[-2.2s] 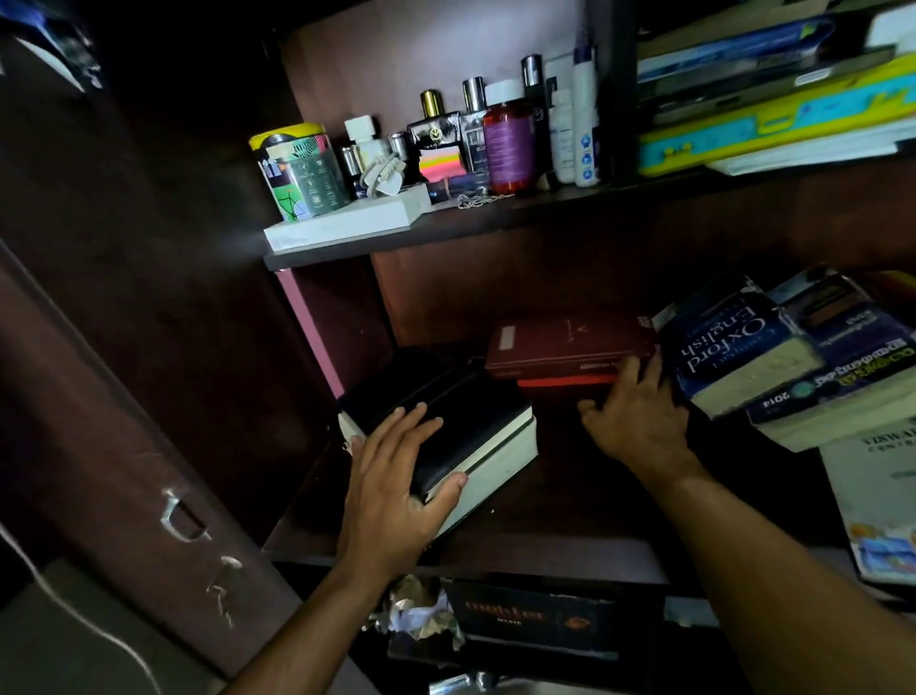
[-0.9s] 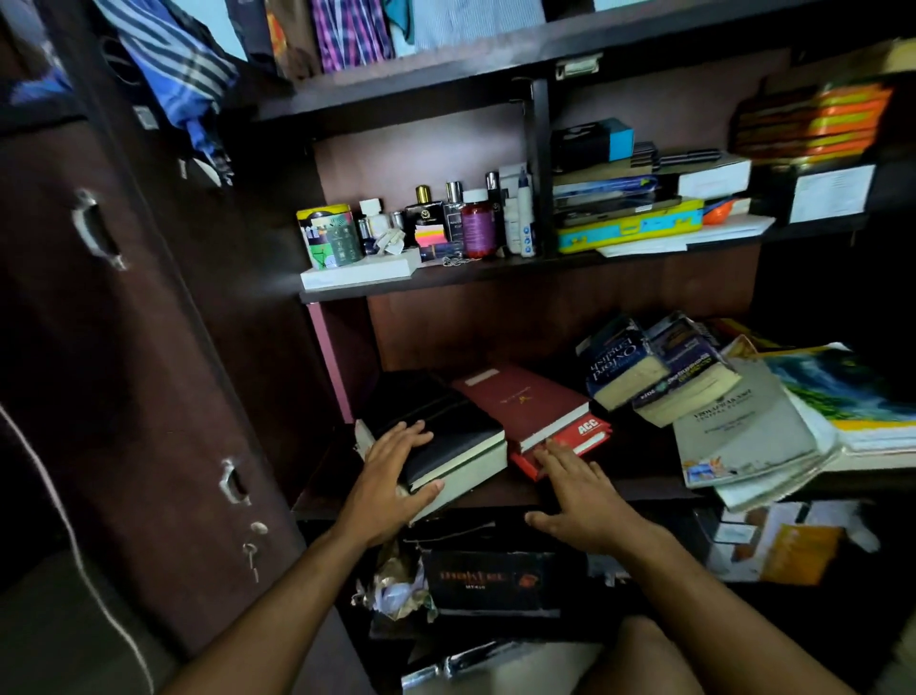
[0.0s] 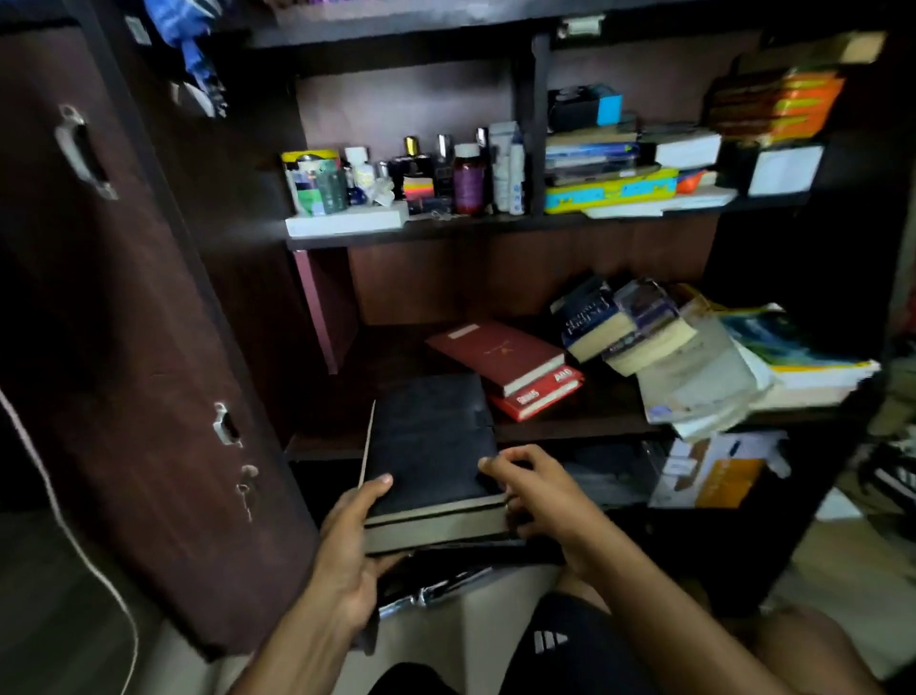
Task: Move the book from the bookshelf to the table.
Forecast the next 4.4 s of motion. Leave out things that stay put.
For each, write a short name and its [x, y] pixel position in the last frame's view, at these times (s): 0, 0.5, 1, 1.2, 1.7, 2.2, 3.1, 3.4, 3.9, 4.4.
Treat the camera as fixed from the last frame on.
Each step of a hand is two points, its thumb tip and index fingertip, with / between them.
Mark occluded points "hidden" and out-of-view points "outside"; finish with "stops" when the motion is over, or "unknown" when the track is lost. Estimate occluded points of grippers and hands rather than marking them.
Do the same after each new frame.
black diary stacked with a thick book: [432, 456] outside hidden hidden hidden hidden hidden hidden hidden hidden
left hand: [394, 477]/[393, 474] [834, 585]/[808, 511] outside unknown
right hand: [476, 454]/[494, 452] outside unknown

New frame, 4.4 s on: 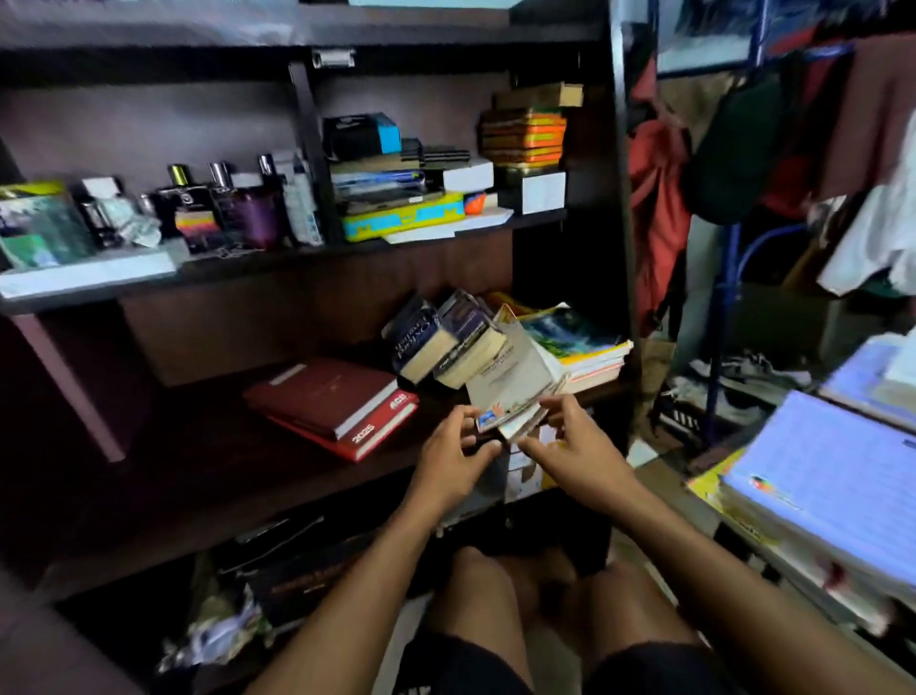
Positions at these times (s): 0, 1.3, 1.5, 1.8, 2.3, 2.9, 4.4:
blue Oxford dictionary stacked with another thick book: [441, 340] [441, 328] [470, 320] [725, 380] hidden outside hidden
left hand: [497, 448]/[489, 419] [429, 363]/[425, 329] [449, 361]/[467, 327] [700, 436]/[752, 403] unknown
right hand: [515, 438]/[539, 404] [467, 326]/[479, 326] [522, 334]/[529, 337] [815, 444]/[780, 441] unknown

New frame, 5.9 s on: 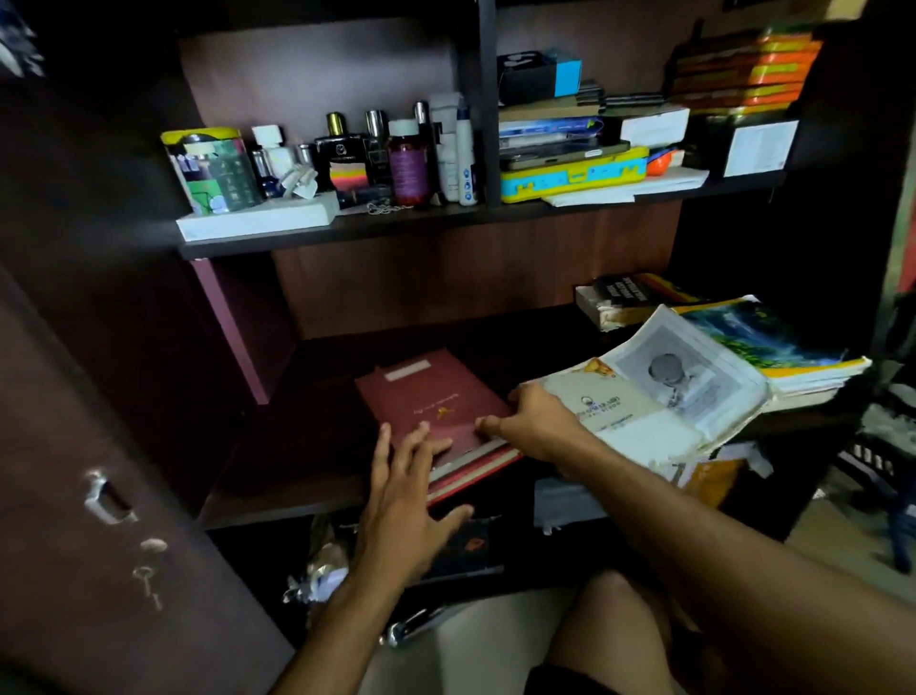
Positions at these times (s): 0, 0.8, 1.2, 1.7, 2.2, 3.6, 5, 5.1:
maroon hardcover diary: [434, 410] hidden hidden hidden hidden outside stops
worn white school handbook: [647, 398] [647, 398] hidden hidden hidden [643, 401] outside outside

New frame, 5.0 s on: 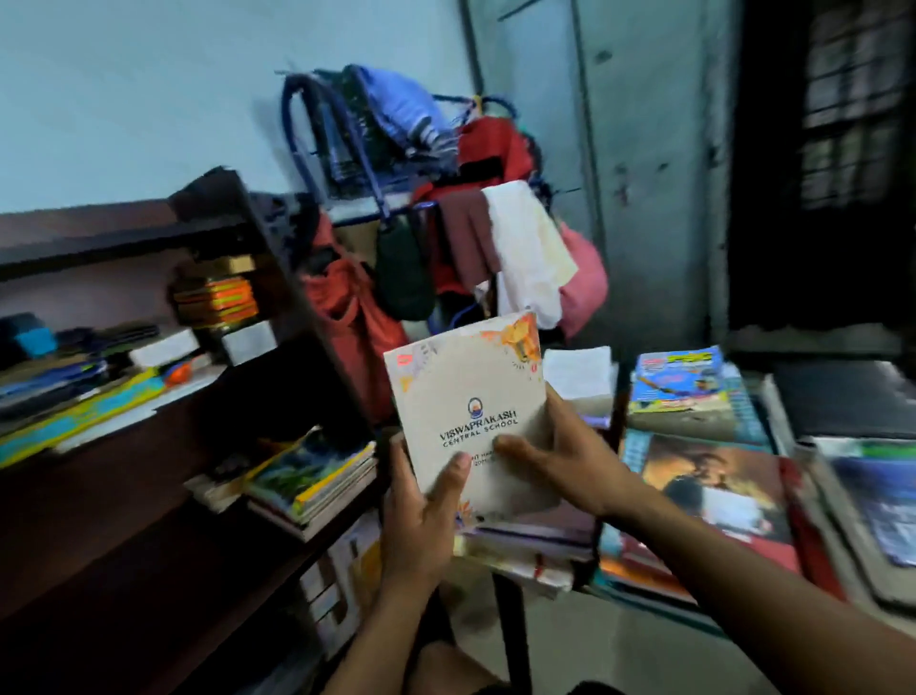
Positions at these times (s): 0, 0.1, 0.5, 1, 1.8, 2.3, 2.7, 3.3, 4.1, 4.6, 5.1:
worn white school handbook: [472, 418] [503, 400] [532, 413] [555, 469] hidden hidden hidden hidden [537, 486] stops
purple striped Hindi-English-Malayalam dictionary: [222, 484] [222, 484] [222, 484] [222, 484] [222, 484] [214, 474] [234, 472] [114, 575] [278, 642] [474, 445] [548, 433]
left hand: [468, 453]/[428, 424] [491, 442]/[473, 423] [523, 469]/[504, 444] [525, 477]/[500, 475] [247, 518]/[233, 508] [229, 507]/[205, 485] [220, 502]/[179, 488] [90, 593]/[51, 608] [198, 684]/[167, 651] [439, 433]/[405, 421] [546, 455]/[540, 459]
right hand: [497, 438]/[503, 384] [527, 420]/[536, 370] [570, 445]/[573, 419] [554, 457]/[591, 467] [303, 500]/[307, 501] [216, 475]/[232, 456] [239, 471]/[243, 447] [114, 563]/[169, 523] [318, 634]/[313, 618] [503, 452]/[498, 461] [541, 442]/[577, 405]

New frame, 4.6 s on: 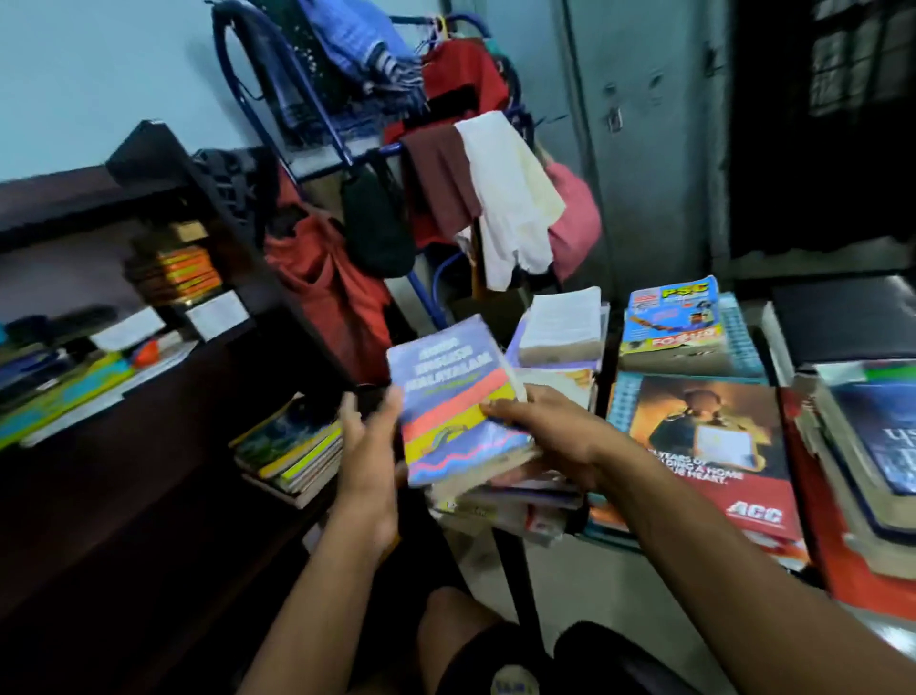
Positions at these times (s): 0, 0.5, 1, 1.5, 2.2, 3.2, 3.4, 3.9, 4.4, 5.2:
purple striped Hindi-English-Malayalam dictionary: [458, 401] [538, 381] stops
stack of notebooks with waterfall cover: [289, 438] [289, 438] [289, 438] [296, 431] [273, 450] [286, 444] [289, 445] [302, 459] [139, 532] [361, 462]
orange notebooks with white label: hidden hidden hidden hidden [280, 497] [279, 463] stops
left hand: [412, 394]/[380, 384] [531, 405]/[525, 410] [307, 477]/[271, 451] [298, 512]/[241, 471] [252, 520]/[220, 498] [269, 517]/[218, 479] [268, 512]/[230, 479] [227, 520]/[247, 493] [111, 549]/[100, 531] [359, 494]/[341, 460]
right hand: [479, 408]/[477, 416] [524, 393]/[562, 351] [369, 499]/[380, 466] [339, 415]/[357, 418] [317, 448]/[322, 453] [311, 425]/[323, 442] [317, 444]/[327, 458] [316, 468]/[320, 473] [180, 553]/[185, 501] [394, 475]/[395, 449]

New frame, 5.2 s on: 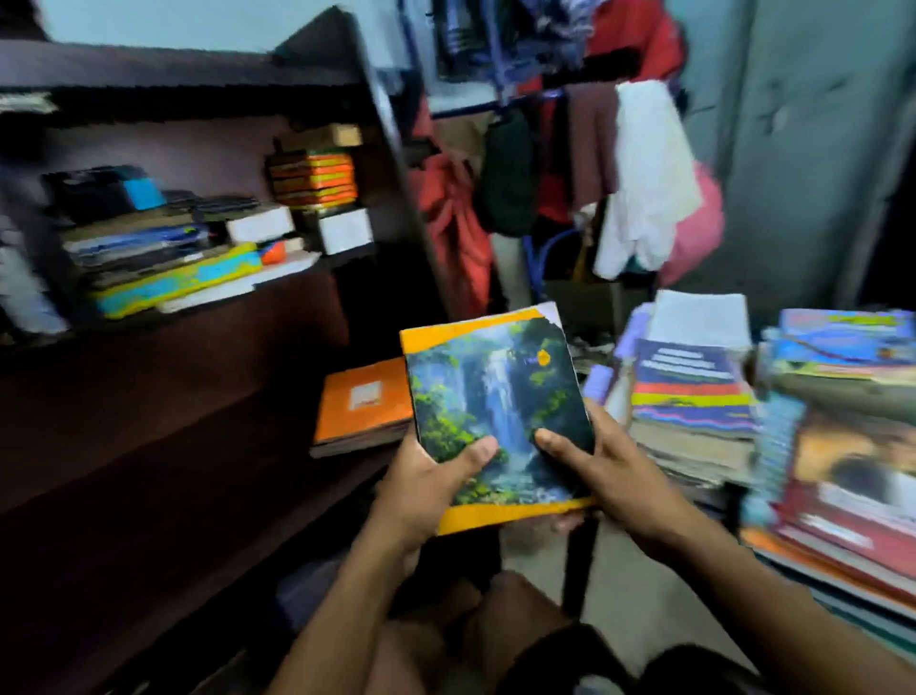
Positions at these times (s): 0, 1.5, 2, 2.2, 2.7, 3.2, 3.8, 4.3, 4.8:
stack of notebooks with waterfall cover: [497, 416] outside outside outside outside outside outside outside hidden
orange notebooks with white label: [365, 398] [365, 398] [365, 398] [365, 396] [398, 415] [384, 473] [606, 406] outside outside
stack of thin books with purple cover: [358, 441] [358, 441] [358, 441] [376, 438] [344, 443] [325, 532] [510, 400] [726, 377] outside
left hand: [494, 448]/[473, 408] [835, 474]/[834, 409] [349, 424]/[310, 405] [355, 436]/[319, 410] [374, 483]/[355, 424] [301, 517]/[320, 520] [542, 358]/[539, 338] [667, 337]/[641, 324] [864, 368]/[859, 338]
right hand: [538, 437]/[537, 411] [901, 450]/outside [425, 446]/[447, 416] [398, 412]/[423, 392] [424, 426]/[436, 421] [411, 484]/[425, 464] [641, 447]/[607, 450] outside outside

